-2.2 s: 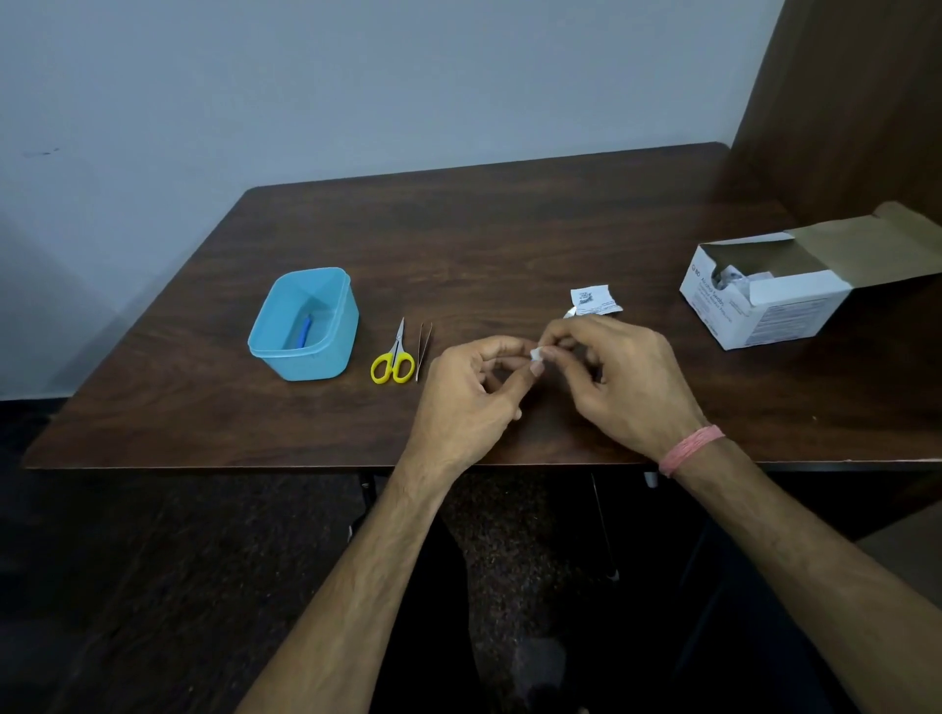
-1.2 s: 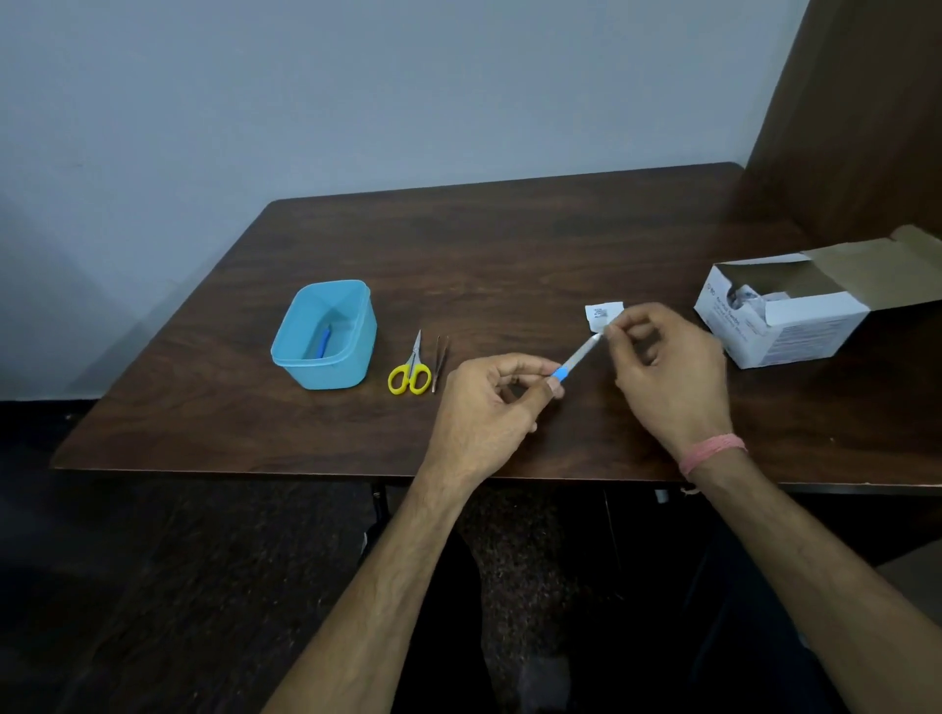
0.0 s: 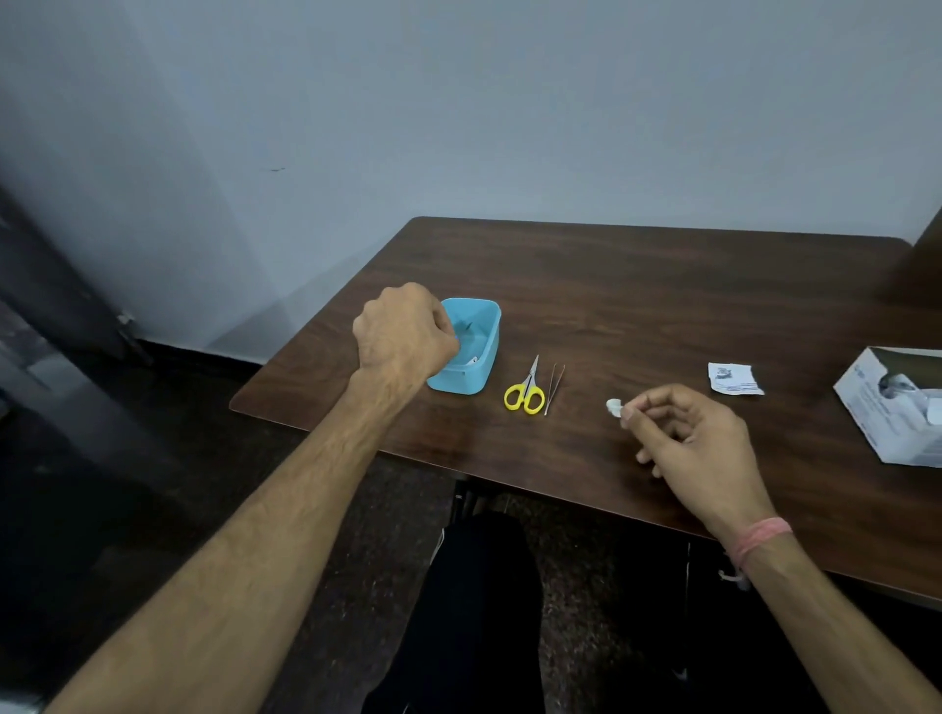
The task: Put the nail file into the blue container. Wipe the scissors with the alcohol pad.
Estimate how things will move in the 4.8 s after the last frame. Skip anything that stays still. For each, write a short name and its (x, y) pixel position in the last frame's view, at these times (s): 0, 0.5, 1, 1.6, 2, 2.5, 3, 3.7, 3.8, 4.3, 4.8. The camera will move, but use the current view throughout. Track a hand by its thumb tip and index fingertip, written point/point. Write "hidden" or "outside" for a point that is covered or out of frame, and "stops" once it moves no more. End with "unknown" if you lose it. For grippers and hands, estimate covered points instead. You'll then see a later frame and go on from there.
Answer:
nail file with blue handle: (465, 309) (463, 331) (460, 350) stops
small white alcohol pad: (615, 406) (615, 406) (619, 408) (621, 409) (649, 412) (700, 444) (697, 409) (682, 410) (684, 412) (680, 413) (684, 420)
yellow-handled scissors: (528, 387) (528, 387) (531, 385) (525, 399) (639, 376) (685, 404) (672, 405) (672, 412) (669, 410) (670, 413) (675, 414)
left hand: (443, 335)/(444, 334) (475, 335)/(467, 342) (535, 389)/(511, 397) (526, 406)/(508, 405) (633, 390)/(610, 392) (685, 413)/(656, 404) (679, 416)/(675, 402) (677, 421)/(676, 406) (675, 422)/(676, 406) (674, 426)/(673, 406) (683, 436)/(683, 411)
right hand: (627, 415)/(630, 418) (628, 414)/(630, 417) (631, 411)/(636, 416) (631, 409)/(637, 416) (656, 428)/(659, 431) (702, 456)/(707, 460) (712, 418)/(720, 418) (697, 426)/(684, 412) (698, 431)/(691, 420) (696, 436)/(689, 422) (695, 427)/(694, 418)

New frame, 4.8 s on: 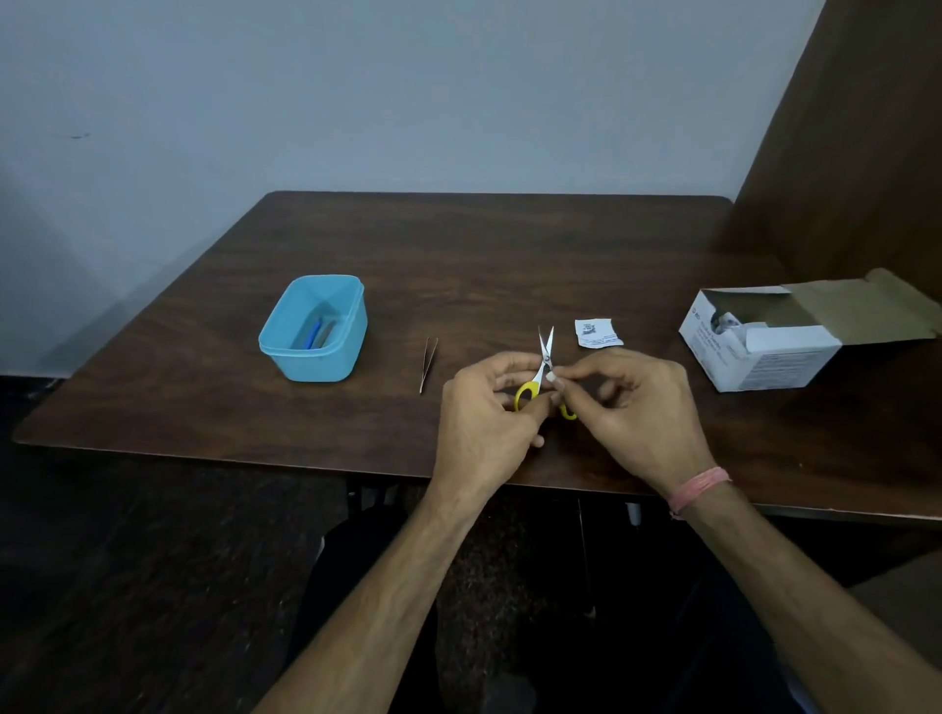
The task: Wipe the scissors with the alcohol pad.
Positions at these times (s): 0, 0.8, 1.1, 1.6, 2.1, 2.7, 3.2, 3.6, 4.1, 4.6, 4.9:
small white alcohol pad: (551, 377) (554, 372) (555, 372) (561, 364) (570, 356) (560, 368) (572, 363) (559, 379) (556, 373) (571, 354) (562, 371)
yellow-handled scissors: (545, 372) (553, 385) (552, 385) (565, 390) (559, 394) (551, 395) (552, 400) (547, 400) (546, 384) stops
left hand: (551, 393)/(548, 367) (561, 393)/(557, 380) (566, 389)/(558, 376) (575, 390)/(563, 382) (559, 393)/(558, 377) (562, 394)/(563, 377) (558, 403)/(564, 384) (556, 400)/(564, 382) (550, 381)/(557, 367) (555, 391)/(562, 370) (556, 389)/(563, 369)
right hand: (561, 382)/(559, 374) (564, 377)/(565, 371) (566, 380)/(567, 376) (569, 375)/(574, 366) (580, 365)/(581, 360) (570, 375)/(572, 369) (579, 369)/(584, 370) (563, 386)/(569, 383) (564, 382)/(569, 381) (579, 359)/(582, 361) (568, 377)/(573, 374)

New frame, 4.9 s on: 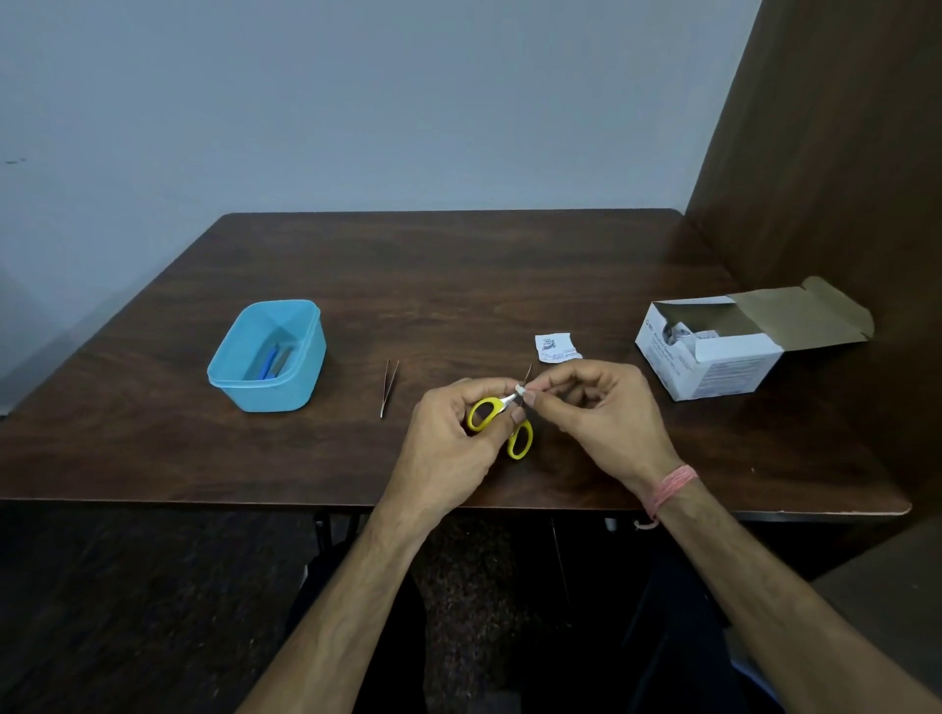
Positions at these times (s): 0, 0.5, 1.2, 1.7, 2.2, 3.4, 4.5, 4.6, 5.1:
small white alcohol pad: (521, 390) (529, 375) (542, 372) (515, 394) (567, 362) (508, 401) (498, 409) (493, 413) (492, 421)
left hand: (517, 408)/(522, 388) (523, 415)/(526, 394) (518, 407)/(521, 394) (520, 405)/(523, 394) (523, 411)/(526, 395) (493, 390)/(506, 377) (501, 381)/(508, 386) stops
right hand: (527, 396)/(532, 392) (539, 379)/(544, 379) (549, 369)/(556, 375) (527, 396)/(530, 395) (571, 358)/(574, 359) (518, 404)/(515, 398) (519, 411)/(510, 400) (517, 414)/(505, 405) (517, 419)/(504, 410)

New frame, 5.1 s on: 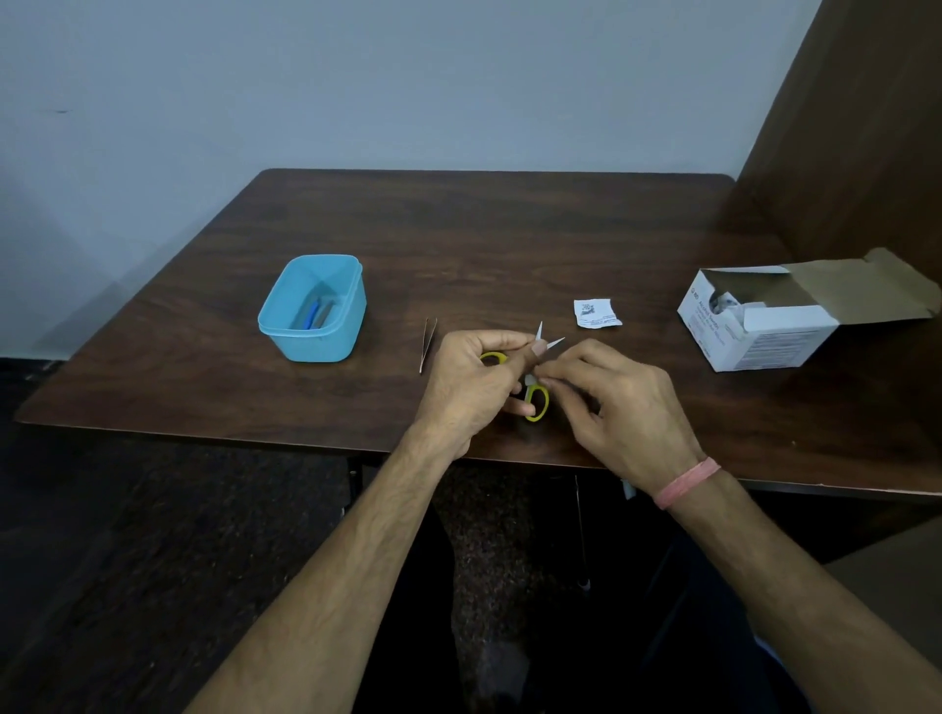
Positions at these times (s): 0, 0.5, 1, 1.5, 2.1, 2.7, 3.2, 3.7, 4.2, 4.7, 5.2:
small white alcohol pad: (530, 380) (531, 379) (540, 357) (547, 352) (561, 338) (546, 373) (544, 382) (546, 405) (552, 417) (562, 420) (573, 401)
left hand: (542, 345)/(546, 345) (535, 344)/(546, 351) (549, 373)/(554, 343) (550, 381)/(556, 357) (547, 375)/(550, 345) (542, 350)/(551, 344) stops
right hand: (555, 379)/(542, 370) (549, 385)/(541, 376) (560, 357)/(556, 350) (576, 352)/(564, 345) (578, 335)/(576, 334) (565, 374)/(558, 371) (564, 384)/(552, 380) (565, 404)/(556, 404) (568, 417)/(564, 418) (571, 417)/(580, 397) (571, 400)/(577, 385)

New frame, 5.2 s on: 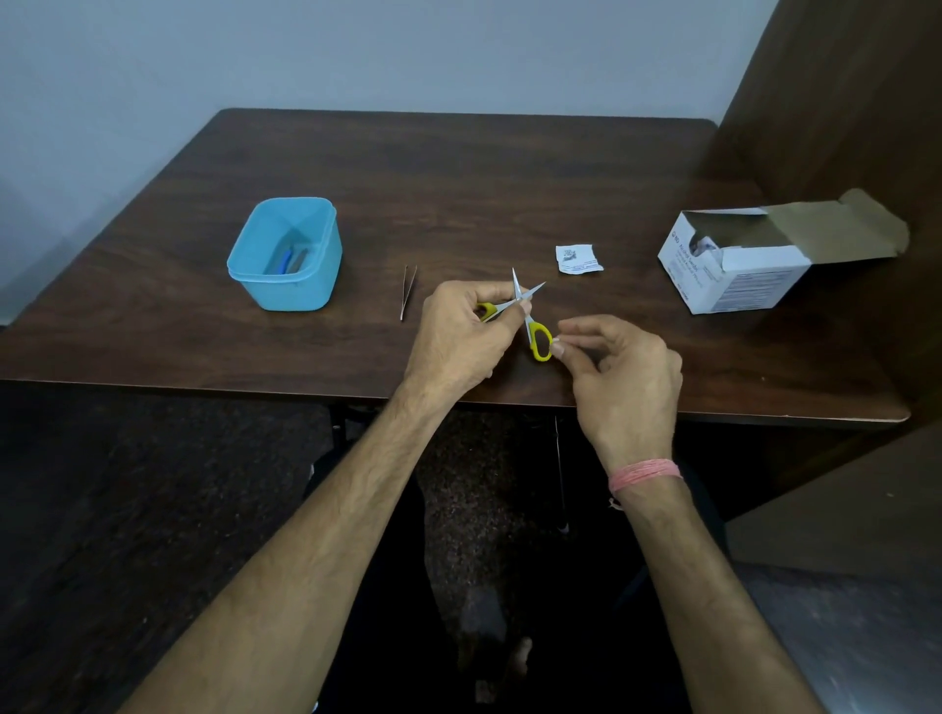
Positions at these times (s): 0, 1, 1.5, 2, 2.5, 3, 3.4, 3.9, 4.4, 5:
small white alcohol pad: (555, 345) (547, 326) (545, 328) (546, 332) (546, 319) (539, 319) (531, 330) (535, 350) (537, 317) (538, 325)
right hand: (553, 344)/(560, 328) (546, 356)/(554, 314) (537, 342)/(553, 302) (544, 337)/(554, 310) (540, 326)/(550, 299) (551, 318)/(538, 303) (550, 331)/(538, 324) (546, 352)/(539, 346) (548, 320)/(540, 311) (549, 326)/(540, 322)

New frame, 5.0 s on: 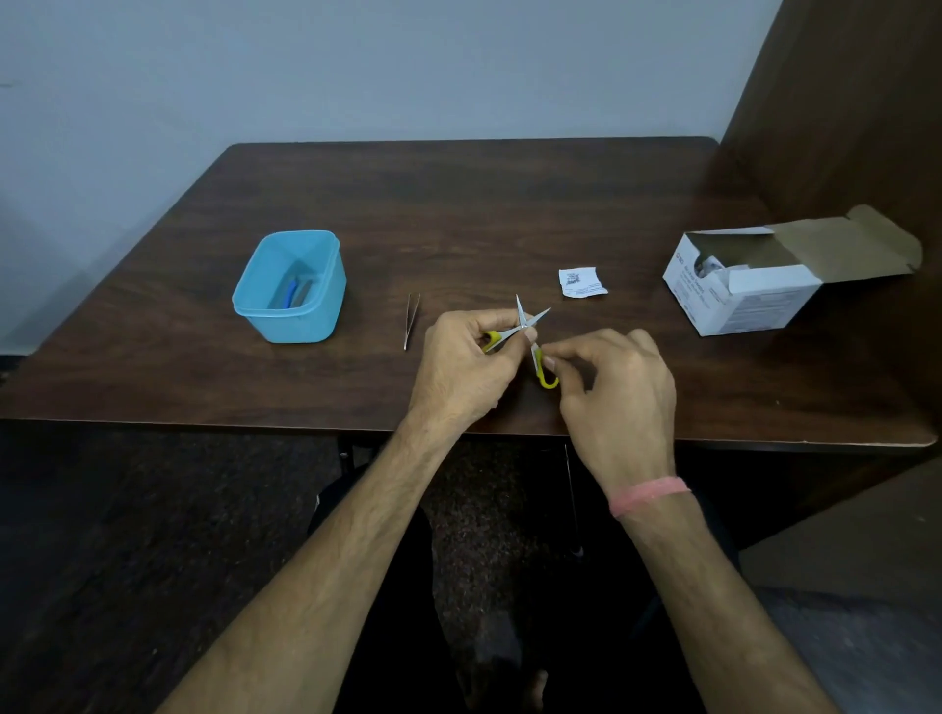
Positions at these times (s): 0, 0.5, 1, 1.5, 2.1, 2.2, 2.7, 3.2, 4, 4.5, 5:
small white alcohol pad: (548, 361) (522, 311) (531, 315) (545, 302) (514, 326) (507, 328) (514, 331) (546, 320) (554, 299) (550, 300) (547, 305)
yellow-handled scissors: (523, 333) (520, 332) (521, 333) (529, 332) (523, 337) (521, 336) (513, 338) (533, 322) (550, 308) stops
left hand: (527, 328)/(532, 319) (526, 326)/(531, 316) (525, 328)/(533, 317) (533, 346)/(539, 320) (542, 347)/(537, 337) (541, 345)/(537, 329) (547, 353)/(532, 324) (516, 324)/(536, 306) stops
right hand: (559, 361)/(549, 358) (552, 321)/(534, 314) (565, 328)/(537, 320) (568, 317)/(551, 306) (541, 332)/(518, 324) (527, 330)/(508, 325) (528, 320)/(519, 315) (557, 323)/(547, 313) (571, 316)/(562, 306) (563, 314)/(554, 299) (571, 315)/(557, 306)

